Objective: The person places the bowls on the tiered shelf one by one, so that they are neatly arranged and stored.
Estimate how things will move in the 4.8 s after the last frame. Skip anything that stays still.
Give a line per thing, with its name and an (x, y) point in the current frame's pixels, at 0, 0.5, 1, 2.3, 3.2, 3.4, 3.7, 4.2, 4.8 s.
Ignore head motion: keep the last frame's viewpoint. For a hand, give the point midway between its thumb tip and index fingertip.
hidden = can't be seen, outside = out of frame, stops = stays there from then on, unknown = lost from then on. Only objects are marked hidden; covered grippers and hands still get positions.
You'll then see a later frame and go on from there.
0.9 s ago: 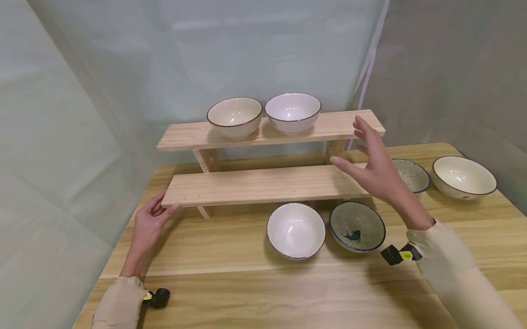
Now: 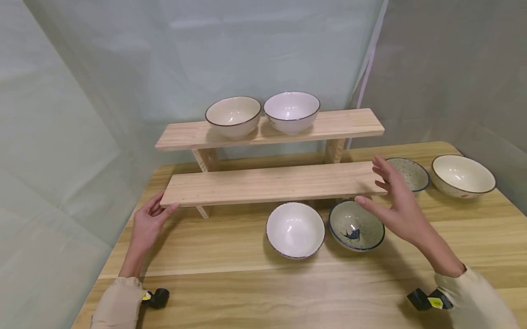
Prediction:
right hand: (357, 178) (366, 193) (367, 206) (355, 227) stops

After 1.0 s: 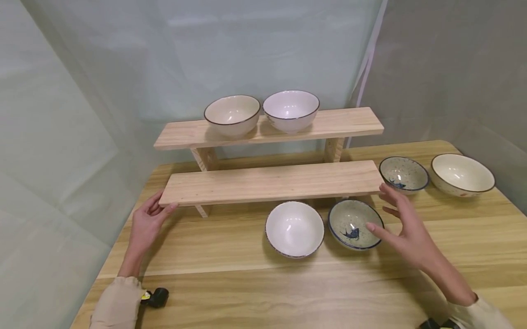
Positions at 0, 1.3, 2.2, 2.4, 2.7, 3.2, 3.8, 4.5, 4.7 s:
gray speckled bowl with blue rim: (356, 226) (356, 226) (356, 225) (356, 225) (356, 225) (356, 225) (356, 223) (357, 210) (360, 203)
right hand: (366, 205) (354, 226) (354, 226) (354, 226) (354, 226) (354, 226) (354, 224) (357, 211) (361, 205)

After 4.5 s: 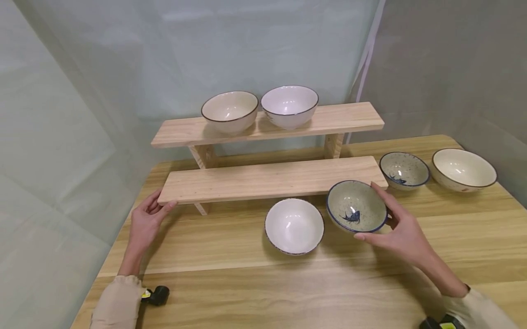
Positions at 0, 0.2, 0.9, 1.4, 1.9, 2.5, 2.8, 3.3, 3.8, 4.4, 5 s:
gray speckled bowl with blue rim: (357, 207) (360, 200) (366, 179) (365, 164) (364, 152) (361, 140) (359, 133) (358, 122) (355, 114) (353, 107) hidden
right hand: (357, 208) (361, 201) (368, 182) (367, 166) (366, 154) (362, 140) (360, 132) (359, 121) (356, 111) (353, 104) unknown

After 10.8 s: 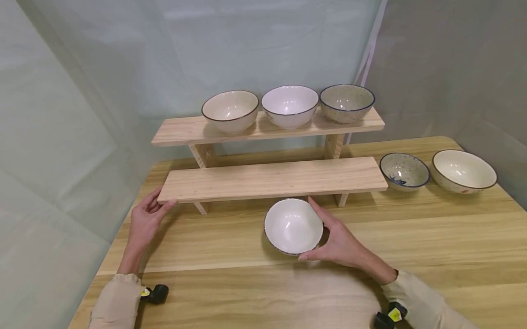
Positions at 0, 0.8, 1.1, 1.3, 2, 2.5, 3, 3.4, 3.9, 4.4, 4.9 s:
small white bowl with thin dark rim: (293, 227) (295, 226) (293, 226) (292, 227) (291, 229) (291, 229) (291, 228) (290, 221) (281, 213) (269, 202) (258, 193)
right hand: (296, 227) (297, 226) (296, 227) (295, 227) (294, 229) (292, 229) (291, 228) (291, 221) (283, 213) (271, 203) (260, 193)

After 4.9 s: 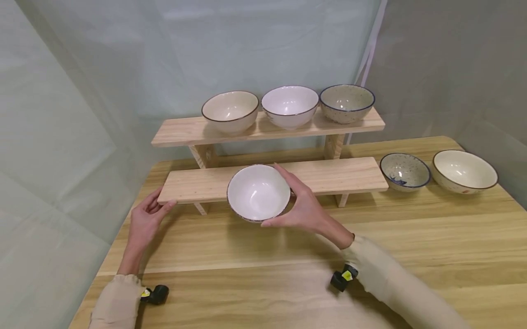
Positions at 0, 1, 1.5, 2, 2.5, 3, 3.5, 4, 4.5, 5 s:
small white bowl with thin dark rim: (259, 194) (242, 178) (239, 173) stops
right hand: (260, 193) (243, 176) (239, 171) (237, 171) (237, 169) (237, 169) (241, 168) (266, 172) (304, 175) (335, 173)

